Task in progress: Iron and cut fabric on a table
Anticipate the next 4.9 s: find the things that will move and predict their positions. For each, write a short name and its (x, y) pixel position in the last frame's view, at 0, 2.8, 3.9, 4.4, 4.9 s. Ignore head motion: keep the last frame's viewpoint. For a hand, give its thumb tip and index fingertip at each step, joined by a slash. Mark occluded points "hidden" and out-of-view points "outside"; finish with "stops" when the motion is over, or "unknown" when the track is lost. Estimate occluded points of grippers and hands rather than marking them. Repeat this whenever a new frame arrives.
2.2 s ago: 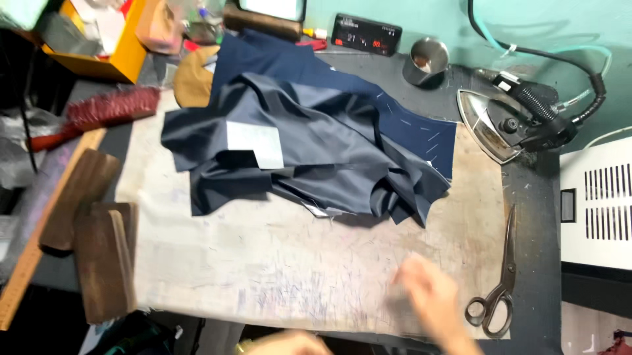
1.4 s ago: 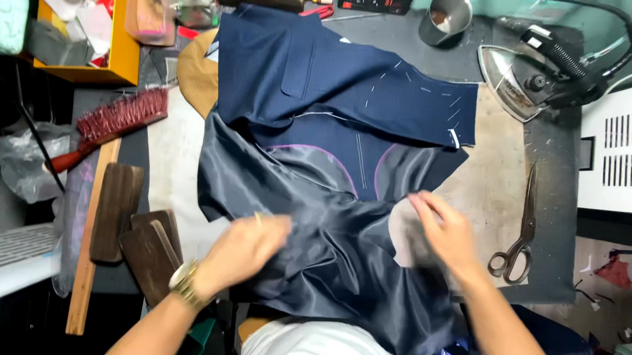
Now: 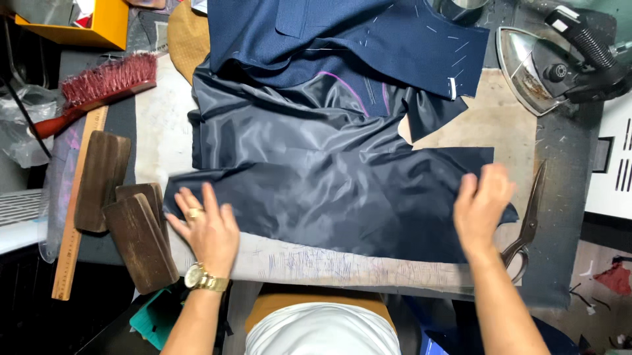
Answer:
steam iron: (558, 67) (479, 166) (255, 271) (387, 233) (332, 210)
thick dark wooden block: (138, 244) (190, 214) (173, 213) (342, 288) (238, 221)
left hand: (233, 206)/(216, 184) (214, 225)/(186, 212) (174, 237)/(161, 220) (327, 300)/(335, 289) (249, 242)/(237, 227)
right hand: (458, 176)/(475, 164) (478, 163)/(492, 190) (219, 302)/(251, 288) (370, 254)/(398, 245) (307, 249)/(335, 226)

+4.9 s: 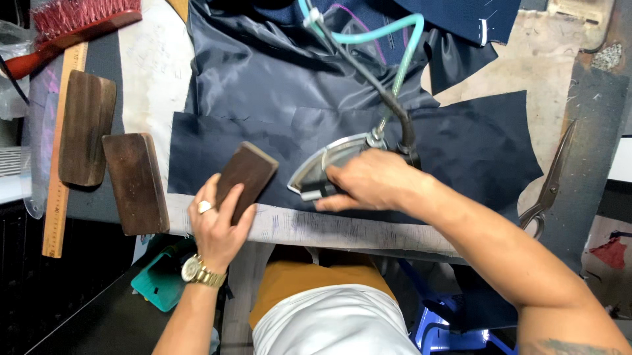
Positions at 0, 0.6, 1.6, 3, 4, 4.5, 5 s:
steam iron: (346, 173) (455, 287) (511, 278) (598, 39) (490, 165) (526, 119) (544, 155)
thick dark wooden block: (243, 181) (370, 253) (466, 215) (482, 215) (378, 178) (387, 180) (394, 182)
large tailor's scissors: (546, 192) (546, 192) (546, 192) (606, 171) (620, 169) stops
left hand: (255, 204)/(242, 188) (373, 270)/(388, 257) (450, 229)/(468, 214) (458, 231)/(482, 217) (381, 198)/(378, 181) (385, 201)/(384, 185) (391, 201)/(389, 184)
right hand: (319, 211)/(349, 188) (453, 284)/(475, 273) (539, 264)/(553, 272) (561, 202)/(581, 186) (524, 155)/(520, 145) (546, 99)/(557, 105) (581, 146)/(571, 145)

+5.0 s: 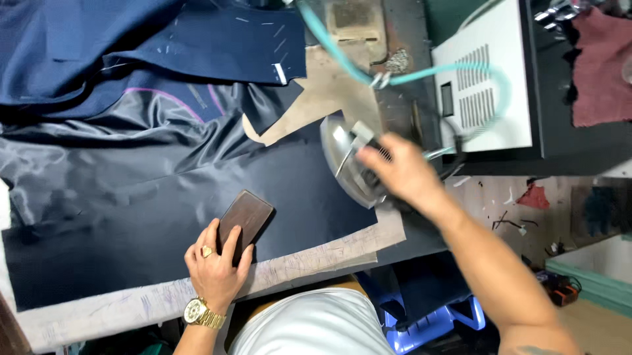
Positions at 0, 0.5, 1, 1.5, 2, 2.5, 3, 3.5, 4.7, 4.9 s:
navy jacket panel with satin lining: (163, 143) (163, 143) (163, 143) (163, 143) (174, 142) (161, 134) (172, 146) (175, 160) (182, 161) (182, 161)
steam iron: (357, 161) (364, 174) (372, 37) stops
thick dark wooden block: (240, 225) (271, 232) (306, 143) (302, 214) (379, 155) (380, 148) stops
flat brown wooden block: (8, 330) (8, 330) (8, 330) (8, 330) (8, 330) (8, 330) (8, 330) (8, 330) outside (61, 259)
left hand: (248, 242)/(237, 228) (275, 253)/(270, 236) (314, 171)/(307, 151) (304, 240)/(299, 220) (166, 244)/(148, 215) (112, 185)/(103, 166) (136, 160)/(129, 144) (128, 205)/(119, 187) (7, 303)/outside (81, 282)/(50, 275)
right hand: (357, 153)/(365, 150) (356, 172)/(372, 162) (359, 6)/(369, 22) (329, 204)/(304, 164) (365, 177)/(392, 155) (259, 205)/(263, 187) (208, 218)/(206, 199) (257, 244)/(260, 221) (261, 253)/(268, 229) (265, 253)/(272, 229)

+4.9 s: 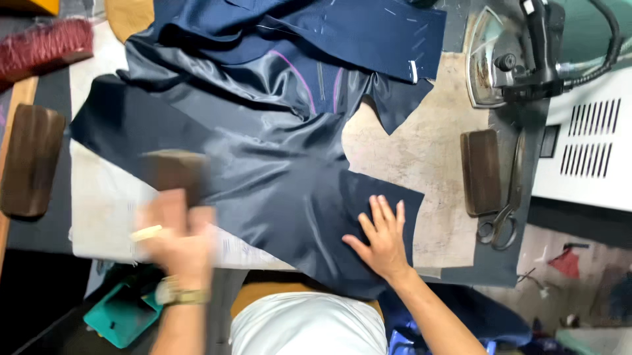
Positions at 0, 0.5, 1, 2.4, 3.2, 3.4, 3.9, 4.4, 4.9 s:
steam iron: (515, 59) (515, 59) (515, 59) (361, 185) (411, 179) (465, 172) (499, 138) (375, 188) (390, 200)
thick dark wooden block: (481, 173) (482, 164) (433, 224) (311, 251) (333, 167) (345, 186) (428, 219) (396, 269) (314, 217)
flat brown wooden block: (176, 187) (255, 199) (250, 209) stops
left hand: (195, 213)/(176, 199) (280, 209)/(262, 195) (429, 237)/(432, 203) (319, 268)/(304, 254) (341, 187)/(325, 171) (356, 203)/(340, 189) (424, 234)/(411, 221) (398, 284)/(384, 269) (324, 231)/(305, 218)
right hand: (343, 238)/(358, 217) (443, 189)/(471, 170) (418, 236)/(412, 209) (358, 175)/(369, 170) (404, 164)/(420, 165) (469, 153)/(476, 159) (505, 118)/(508, 127) (363, 197)/(381, 178) (386, 205)/(405, 195)

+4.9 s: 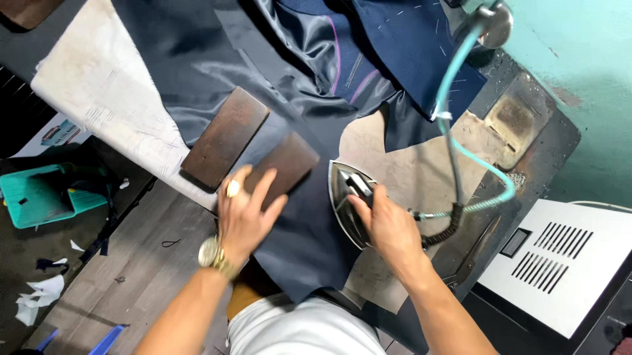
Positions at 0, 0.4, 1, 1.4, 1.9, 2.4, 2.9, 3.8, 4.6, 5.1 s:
steam iron: (357, 204) (416, 218) (527, 140) (515, 147) stops
thick dark wooden block: (281, 170) (344, 178) (450, 232) (441, 229) (456, 204) stops
flat brown wooden block: (225, 138) (225, 138) (225, 138) (238, 132) (226, 165) stops
large tailor's scissors: (472, 256) (472, 256) (472, 256) (472, 256) (463, 266) (479, 279) (461, 269) (423, 248) (408, 242) (398, 229)
left hand: (283, 196)/(273, 171) (341, 212)/(336, 182) (325, 169)/(323, 162) (242, 154)/(237, 127) (293, 227)/(303, 214) (307, 228)/(307, 209) (313, 228)/(312, 211) (367, 225)/(373, 225) stops
right hand: (352, 201)/(373, 205) (423, 204)/(435, 210) (516, 159)/(539, 144) (425, 208)/(448, 198) (424, 296)/(439, 293) (449, 310)/(445, 300) unknown

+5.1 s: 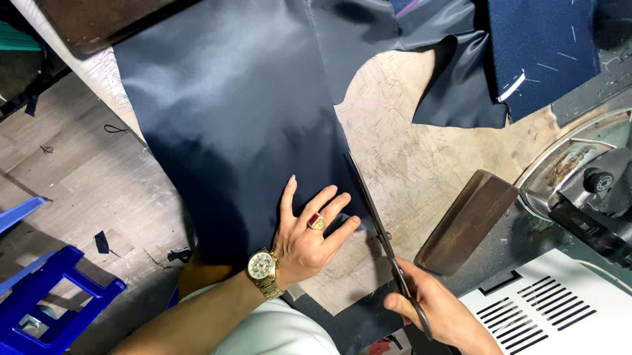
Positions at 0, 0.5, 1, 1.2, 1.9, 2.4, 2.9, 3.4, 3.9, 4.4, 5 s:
navy jacket panel with satin lining: (281, 89) (281, 89) (281, 89) (281, 89) (281, 89) (303, 54) outside outside outside outside outside
large tailor's scissors: (386, 245) (383, 239) (374, 222) (373, 222) (361, 211) (356, 218) (320, 225) (308, 199) (302, 197) (301, 193) (294, 188)
left hand: (346, 218)/(356, 219) (344, 220)/(353, 220) (345, 221)/(351, 222) (343, 220)/(350, 222) (338, 227)/(348, 225) (251, 149)/(263, 149) (313, 141)/(312, 127) (309, 133)/(300, 132) (307, 117)/(299, 120) stops
right hand: (386, 300)/(376, 270) (381, 295)/(373, 266) (365, 277)/(367, 259) (366, 279)/(365, 259) (346, 270)/(351, 256) (352, 280)/(340, 266) (297, 281)/(287, 263) (264, 258)/(269, 237) (256, 247)/(270, 237) (260, 237)/(270, 242) (248, 235)/(252, 246)

